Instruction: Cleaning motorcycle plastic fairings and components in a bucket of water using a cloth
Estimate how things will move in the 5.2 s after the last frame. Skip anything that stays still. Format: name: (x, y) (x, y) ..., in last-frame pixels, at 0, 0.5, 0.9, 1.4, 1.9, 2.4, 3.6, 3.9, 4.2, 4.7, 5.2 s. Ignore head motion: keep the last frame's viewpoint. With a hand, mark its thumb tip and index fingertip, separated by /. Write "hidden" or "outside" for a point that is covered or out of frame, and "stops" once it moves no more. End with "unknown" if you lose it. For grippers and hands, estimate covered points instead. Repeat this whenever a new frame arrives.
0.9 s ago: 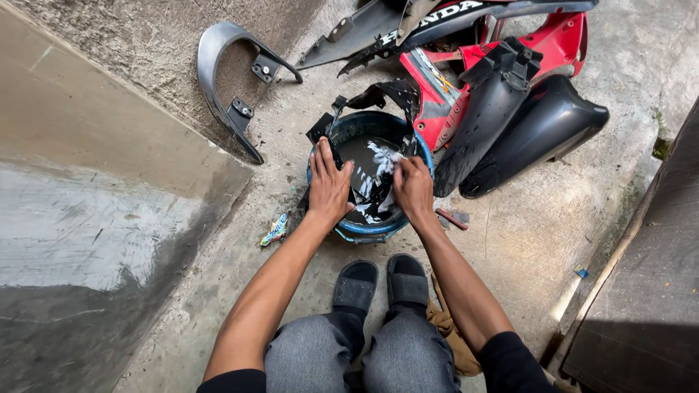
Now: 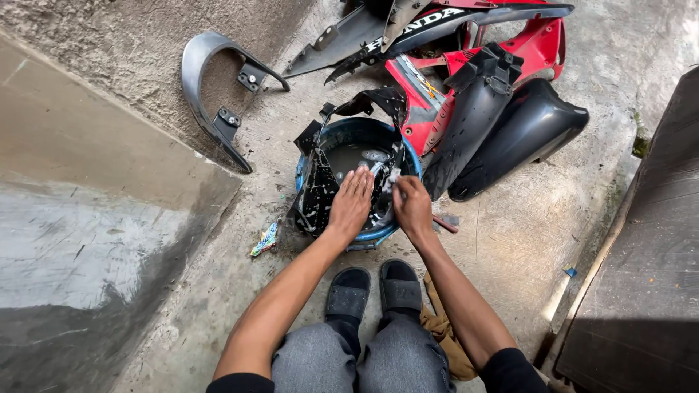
black plastic motorcycle fairing: (349, 186) (353, 185) (351, 180) (348, 186) (351, 188) (353, 185) (357, 187) (356, 188) (353, 175) (359, 133) (347, 154)
small whitish-grey cloth: (393, 180) (395, 189) (399, 196) (384, 181) (385, 180) (384, 177) (407, 155) (413, 171) (384, 169) (396, 117) (387, 142)
left hand: (372, 199)/(372, 174) (367, 188)/(368, 174) (322, 203)/(346, 168) (330, 216)/(351, 178) (333, 215)/(356, 179) (334, 216)/(354, 180) (332, 217)/(354, 188) (330, 220)/(353, 191) (330, 201)/(350, 165) (347, 136)/(332, 102) (296, 150)/(294, 129)
right hand: (393, 188)/(391, 183) (400, 191)/(400, 184) (410, 192)/(410, 182) (359, 194)/(353, 183) (367, 192)/(365, 178) (368, 185)/(366, 166) (410, 161)/(414, 147) (408, 185)/(410, 173) (376, 185)/(370, 170) (400, 133)/(407, 114) (387, 155)/(395, 139)

